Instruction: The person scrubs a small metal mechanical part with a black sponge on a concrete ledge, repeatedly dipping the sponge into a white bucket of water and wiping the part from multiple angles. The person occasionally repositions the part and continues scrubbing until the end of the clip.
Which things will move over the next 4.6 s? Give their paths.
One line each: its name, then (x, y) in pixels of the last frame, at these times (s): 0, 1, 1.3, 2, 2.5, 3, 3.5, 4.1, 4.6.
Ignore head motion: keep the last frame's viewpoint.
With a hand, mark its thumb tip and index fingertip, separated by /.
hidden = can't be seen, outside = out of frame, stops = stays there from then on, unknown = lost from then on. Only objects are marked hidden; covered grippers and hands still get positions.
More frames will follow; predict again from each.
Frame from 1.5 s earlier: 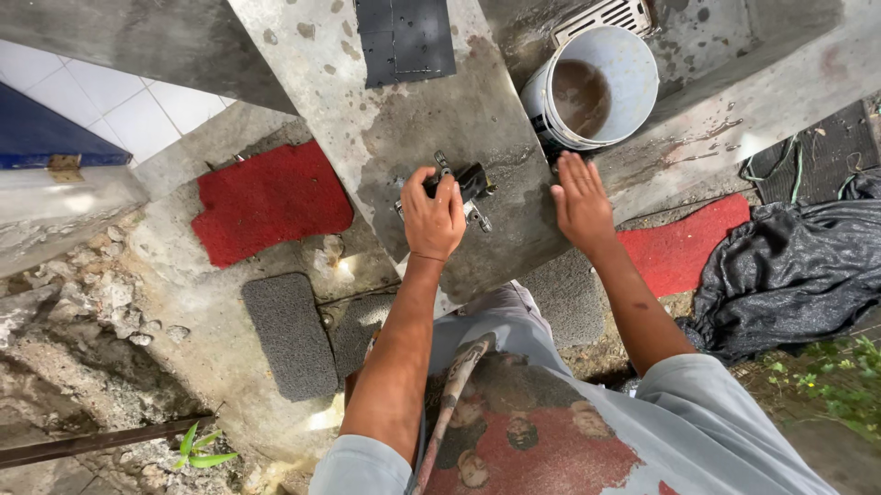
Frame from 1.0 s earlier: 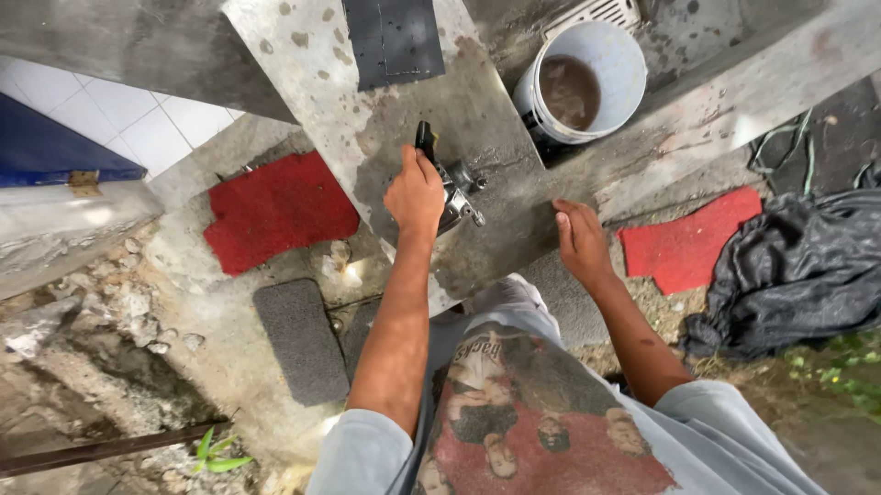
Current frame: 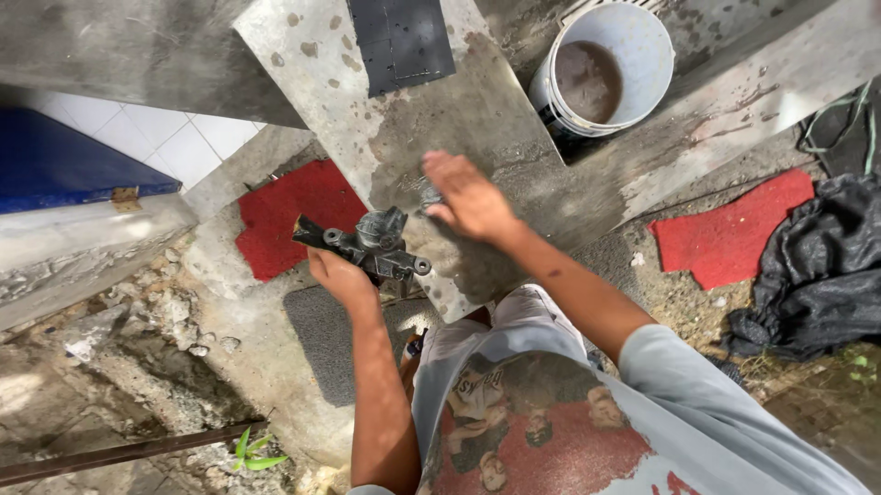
small metal mechanical part: (377, 247) (496, 196) (499, 199) (496, 199) (474, 213) stops
small black scrubbing pad: (308, 231) (456, 147) (461, 152) (469, 135) (410, 179) (343, 323) (350, 377) (382, 393) (337, 348)
left hand: (316, 244)/(326, 232) (456, 162)/(454, 171) (458, 166)/(452, 171) (461, 137)/(456, 145) (402, 187)/(405, 184) (338, 318)/(341, 324) (343, 376)/(354, 381) (378, 387)/(380, 394) (335, 351)/(338, 352)
right hand: (428, 211)/(430, 161) (574, 62)/(570, 62) (562, 99)/(568, 101) (566, 106)/(551, 104) (530, 169)/(513, 160) (574, 155)/(554, 151) (528, 132)/(522, 115) (501, 194)/(502, 154) (490, 183)/(489, 139)

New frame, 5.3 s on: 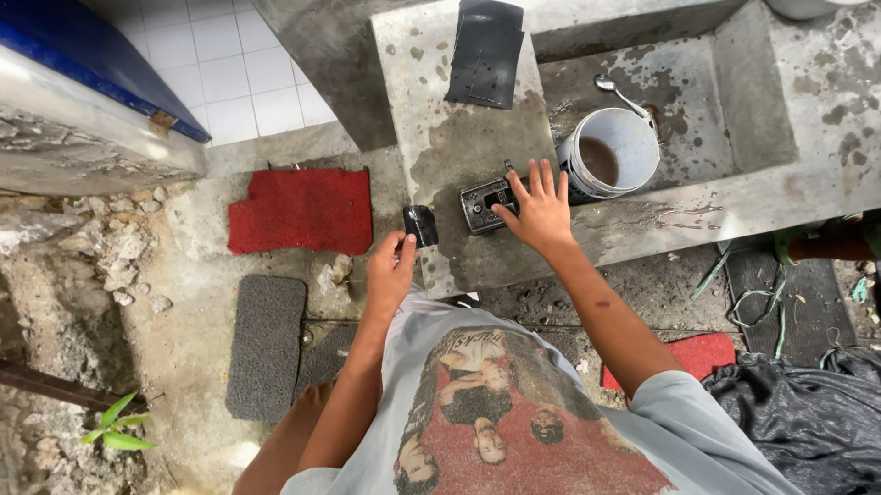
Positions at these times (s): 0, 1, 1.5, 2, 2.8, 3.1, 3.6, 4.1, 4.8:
small metal mechanical part: (494, 203) (494, 203) (494, 203) (494, 203) (503, 204) (504, 206) (479, 204) (491, 200) (516, 215)
small black scrubbing pad: (420, 226) (515, 223) (539, 231) (544, 238) (596, 261) (597, 292) (594, 293) (602, 282) (609, 287)
left hand: (412, 237)/(412, 239) (502, 235)/(505, 234) (518, 240)/(505, 216) (537, 258)/(540, 225) (506, 247)/(486, 179) (502, 233)/(486, 178) (468, 226)/(492, 210) (480, 229)/(507, 189) (492, 267)/(526, 163)
right hand: (496, 213)/(511, 173) (538, 221)/(531, 217) (553, 229)/(546, 226) (555, 246)/(545, 237) (605, 260)/(605, 257) (605, 292)/(606, 288) (604, 292)/(606, 288) (612, 282)/(613, 280) (617, 285)/(620, 282)

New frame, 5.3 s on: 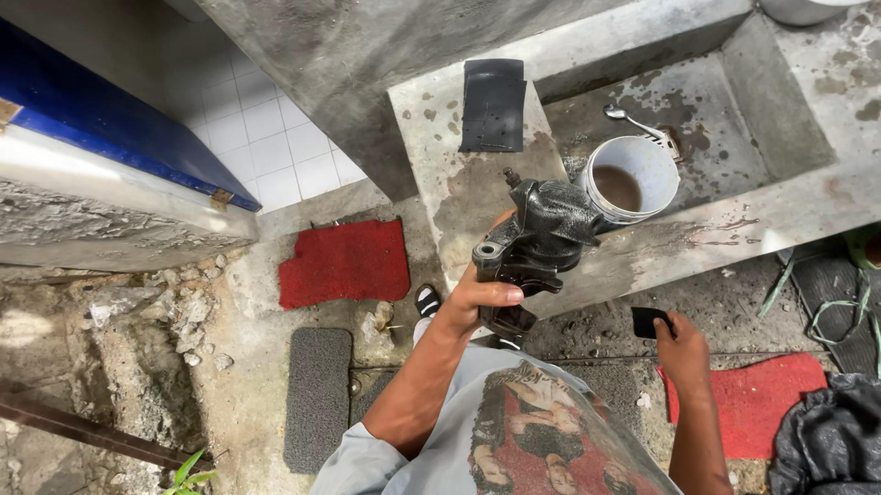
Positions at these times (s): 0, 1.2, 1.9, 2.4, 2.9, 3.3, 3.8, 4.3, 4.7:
small metal mechanical part: (533, 252) (533, 274) (530, 275) (522, 271) (520, 260) (520, 268) (517, 264) (534, 282) (537, 285)
small black scrubbing pad: (648, 323) (623, 352) (616, 342) (616, 352) (608, 340) (613, 337) (611, 339) (608, 315) (571, 280)
left hand: (512, 295)/(533, 215) (539, 298)/(511, 264) (535, 304)/(505, 265) (524, 291)/(504, 248) (502, 271)/(497, 258) (504, 272)/(504, 268) (498, 271)/(487, 264) (516, 292)/(500, 283) (523, 298)/(504, 285)
right hand: (659, 319)/(661, 314) (632, 350)/(636, 344) (626, 341)/(629, 334) (624, 352)/(629, 347) (619, 339)/(622, 335) (624, 336)/(626, 330) (621, 337)/(624, 331) (618, 316)/(616, 312) (576, 282)/(571, 274)

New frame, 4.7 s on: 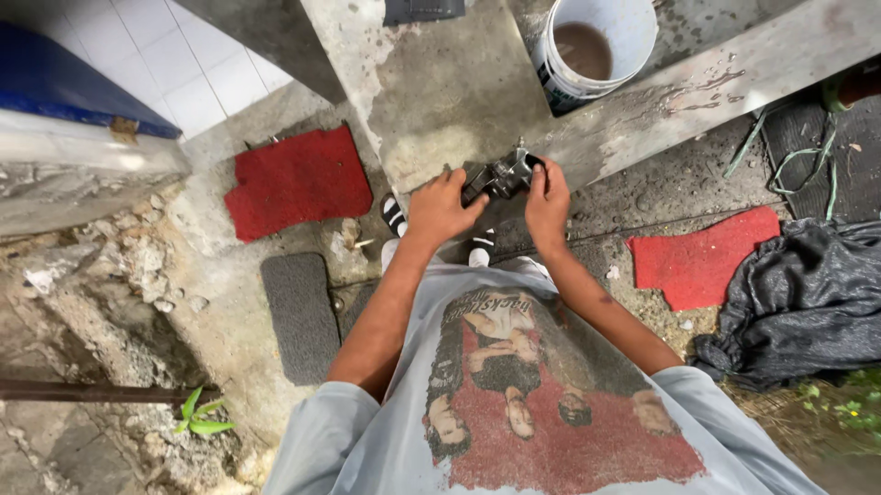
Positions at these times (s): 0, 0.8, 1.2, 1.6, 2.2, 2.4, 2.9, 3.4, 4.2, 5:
small metal mechanical part: (497, 180) (486, 174) (476, 172) (466, 161) (462, 157) (452, 163) (461, 147) (465, 138) (477, 142) (478, 144)
small black scrubbing pad: (534, 168) (523, 163) (527, 182) (474, 185) (468, 183) (467, 180) (498, 135) (491, 122) (509, 127) (501, 129)
left hand: (482, 197)/(460, 186) (505, 186)/(502, 155) (501, 164)/(484, 147) (482, 144)/(455, 128) (487, 142)/(463, 128) (468, 134)/(440, 130) (434, 121)/(418, 133) (441, 104)/(432, 115) (452, 110)/(441, 125) (454, 110)/(445, 123)
right hand: (539, 170)/(534, 161) (537, 161)/(526, 159) (539, 177)/(531, 174) (478, 187)/(480, 178) (471, 189)/(476, 178) (473, 182)/(476, 174) (512, 152)/(504, 130) (490, 173)/(474, 134) (513, 183)/(503, 131) (512, 182)/(502, 132)

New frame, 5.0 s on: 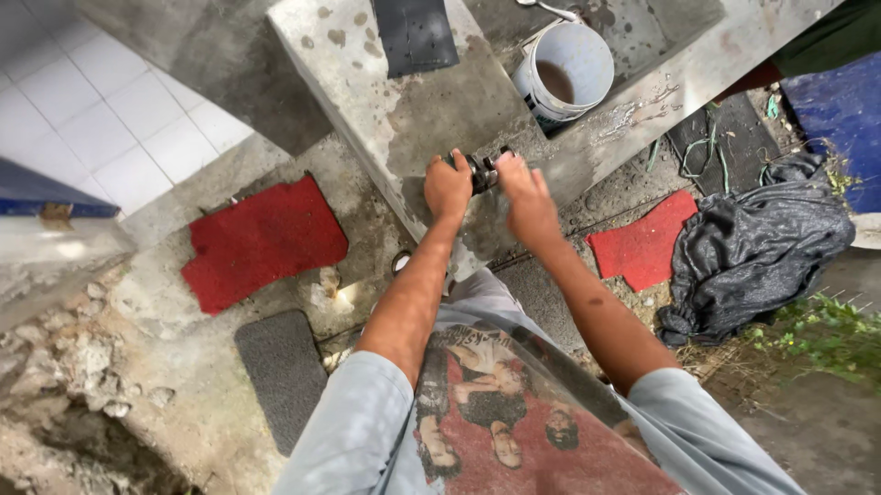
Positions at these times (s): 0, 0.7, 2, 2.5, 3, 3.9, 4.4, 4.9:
small black scrubbing pad: (501, 155) (505, 154) (509, 154) (496, 161) (503, 154) (544, 169) (566, 177) (561, 77)
left hand: (457, 145)/(444, 158) (455, 143)/(441, 160) (455, 141)/(443, 158) (457, 142)/(443, 154) (455, 141)/(444, 160) (454, 140)/(438, 158) (452, 150)/(439, 165) (448, 169)/(437, 180)
right hand: (517, 200)/(503, 158) (503, 215)/(508, 154) (504, 211)/(507, 151) (501, 219)/(497, 161) (494, 220)/(499, 158) (504, 202)/(502, 153) (575, 174)/(573, 163) (553, 67)/(550, 64)

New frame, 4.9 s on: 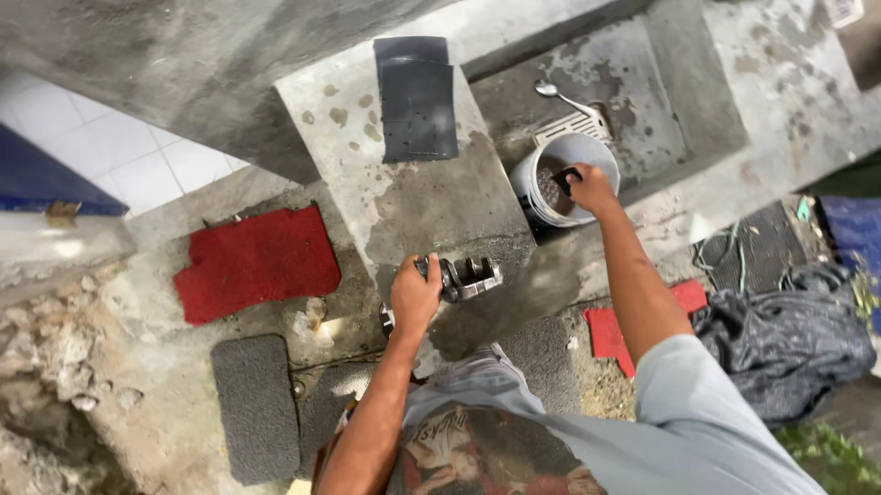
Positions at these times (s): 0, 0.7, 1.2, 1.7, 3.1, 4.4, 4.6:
small metal mechanical part: (461, 278) (457, 269) (449, 262) (456, 255) (464, 259) (452, 256) (455, 250)
small black scrubbing pad: (567, 179) (555, 185) (477, 255) (480, 249) hidden (482, 251) hidden
left hand: (434, 256)/(423, 262) (430, 246)/(419, 259) (431, 233)/(420, 244) (439, 224)/(428, 240) (442, 229)/(430, 244) (435, 225)/(426, 243) (437, 224)/(429, 240)
right hand: (560, 169)/(559, 163) (549, 186)/(547, 174) (473, 299)/(467, 260) (473, 301)/(464, 253) (484, 304)/(487, 248) (476, 303)/(458, 259) (481, 293)/(463, 257)

